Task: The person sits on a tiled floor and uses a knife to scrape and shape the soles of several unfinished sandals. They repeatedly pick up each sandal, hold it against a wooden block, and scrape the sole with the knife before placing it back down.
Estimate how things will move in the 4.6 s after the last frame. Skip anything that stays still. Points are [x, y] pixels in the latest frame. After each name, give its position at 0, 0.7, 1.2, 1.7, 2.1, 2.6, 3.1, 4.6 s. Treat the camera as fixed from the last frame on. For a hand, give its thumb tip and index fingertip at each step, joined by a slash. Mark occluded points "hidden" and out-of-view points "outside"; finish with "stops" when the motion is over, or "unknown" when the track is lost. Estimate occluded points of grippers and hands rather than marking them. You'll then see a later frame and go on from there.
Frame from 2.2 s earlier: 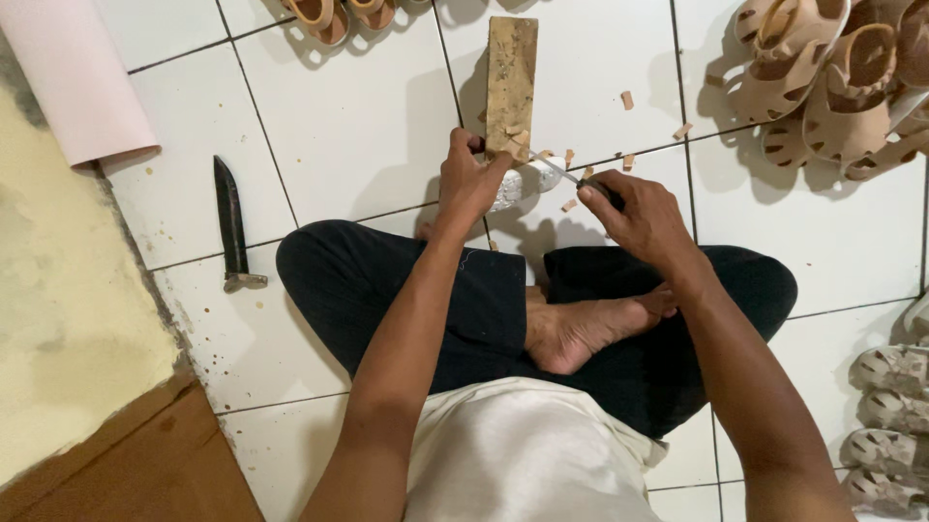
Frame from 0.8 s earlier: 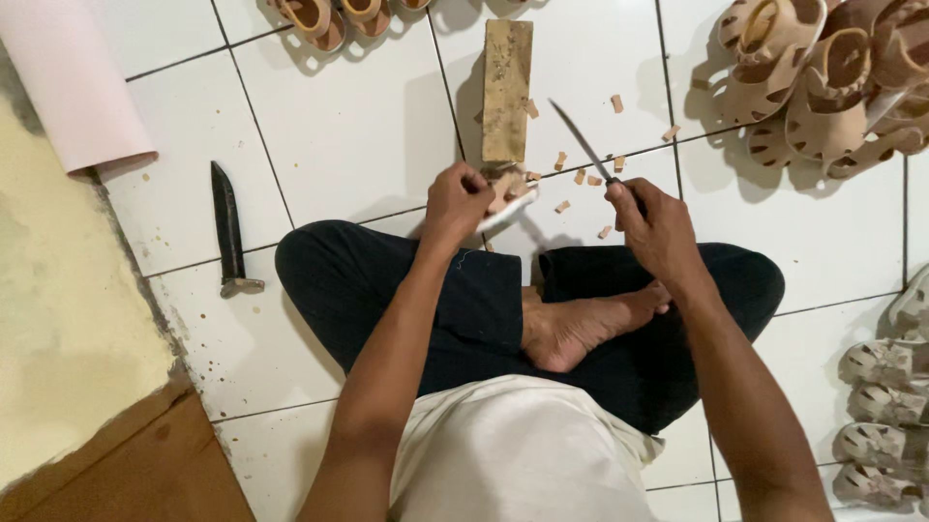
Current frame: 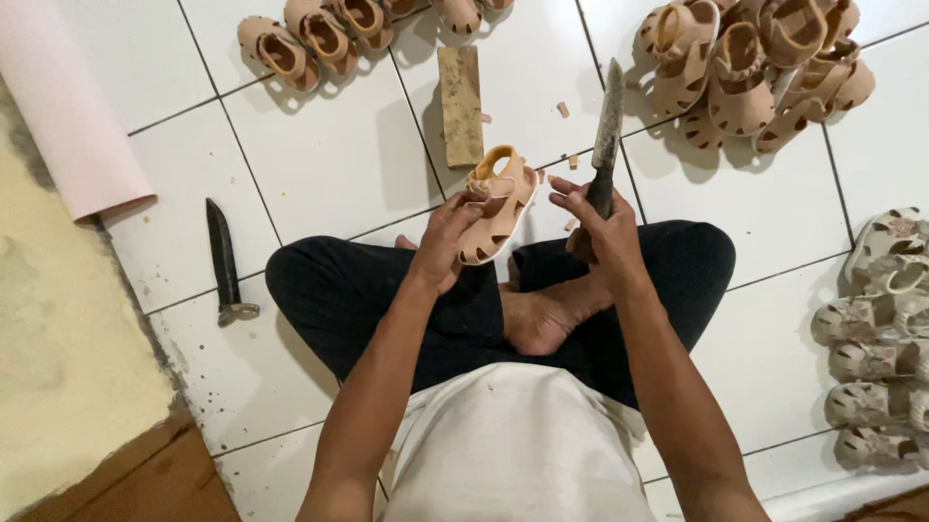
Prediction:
knife with dark handle: [604, 157] [603, 157] [646, 113] [568, 160] [545, 161] [580, 118] [583, 154] [577, 140]
tan child's sandal with white sole: [496, 206] [510, 199] [559, 126] outside stops
tan child's sandal with white sole: hidden outside outside outside outside [505, 109] [479, 169] [500, 227]
left hand: [477, 210]/[487, 199] [530, 244]/[507, 190] [507, 229]/[483, 177] [458, 165]/[449, 147] outside [433, 108]/[433, 121] [504, 209]/[478, 143] [522, 282]/[481, 198]
right hand: [572, 194]/[574, 197] [554, 193]/[565, 199] [603, 124]/[600, 135] [545, 177]/[541, 195] [531, 193]/[534, 211] [581, 133]/[556, 158] [519, 209]/[541, 205] [514, 213]/[537, 204]

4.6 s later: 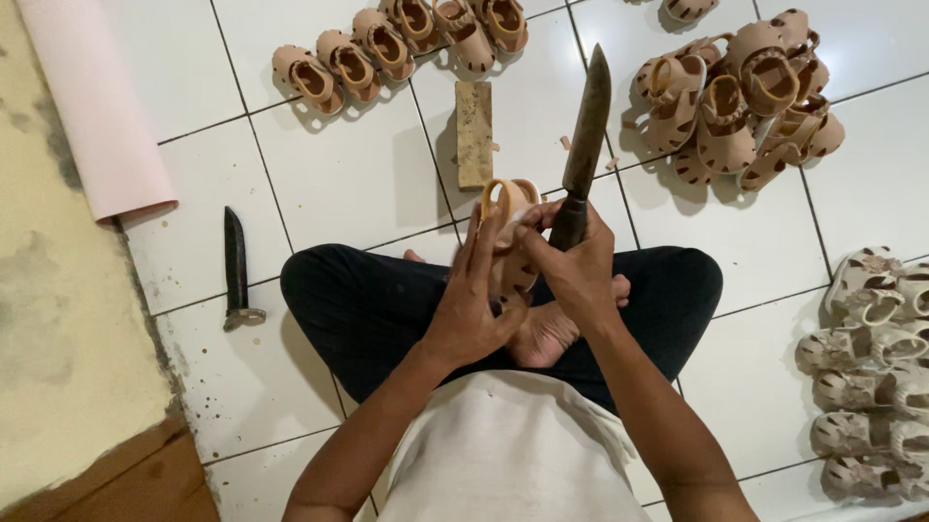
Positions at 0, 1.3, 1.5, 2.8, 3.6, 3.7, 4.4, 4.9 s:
knife with dark handle: [581, 167] [526, 267] [580, 230] [612, 164] [644, 152] [677, 146] [598, 137] [608, 132]
tan child's sandal with white sole: [509, 239] [511, 219] [510, 227] [528, 239] [521, 216] [516, 218] [500, 212] [515, 197]
left hand: [526, 294]/[493, 213] [490, 191]/[490, 215] [502, 210]/[500, 232] [510, 235]/[510, 250] [525, 279]/[494, 208] [509, 273]/[483, 201] [492, 266]/[474, 188] [520, 230]/[502, 206]
right hand: [521, 230]/[543, 222] [509, 281]/[524, 276] [528, 259]/[549, 258] [563, 227]/[575, 222] [583, 198]/[586, 204] [586, 192]/[610, 197] [545, 214]/[572, 206] [542, 199]/[574, 194]

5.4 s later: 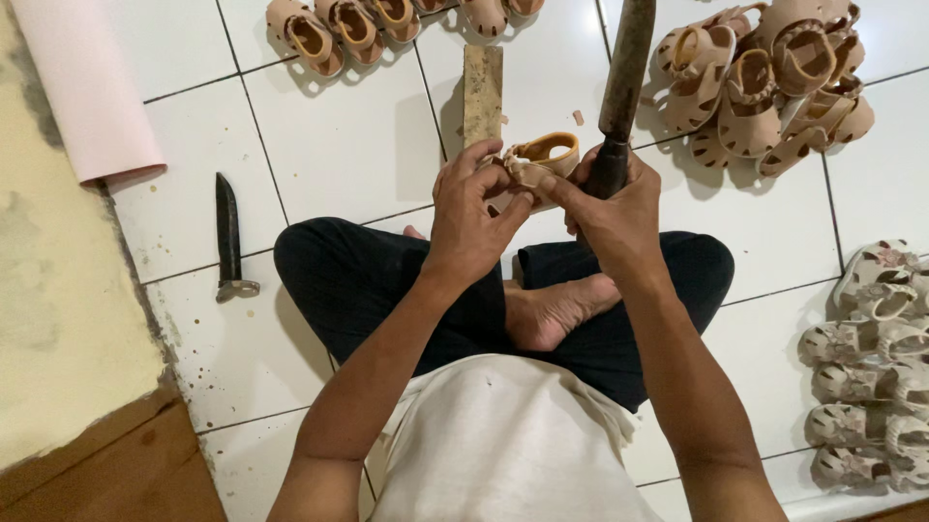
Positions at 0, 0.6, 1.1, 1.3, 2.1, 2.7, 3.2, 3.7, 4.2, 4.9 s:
knife with dark handle: [620, 116] [542, 167] [533, 151] [530, 146] [532, 178] [530, 180] [527, 179] [528, 172] [525, 164] [522, 154]
tan child's sandal with white sole: [528, 174] [512, 205] [489, 198] [487, 188] [486, 181] [479, 185] [480, 185] [479, 180] [477, 175] [478, 167]
left hand: [528, 201]/[514, 195] [500, 202]/[491, 190] [479, 168]/[473, 166] [476, 157]/[473, 150] [479, 161]/[458, 161] [474, 162]/[456, 159] [472, 167]/[456, 162] [469, 160]/[455, 154] [471, 152]/[459, 149] [472, 147]/[457, 141]
right hand: [548, 181]/[581, 181] [521, 223]/[541, 189] [503, 184]/[520, 197] [500, 171]/[523, 188] [545, 194]/[554, 188] [544, 199]/[554, 181] [547, 201]/[550, 168] [547, 192]/[552, 163] [545, 185]/[550, 156] [541, 176]/[547, 145]

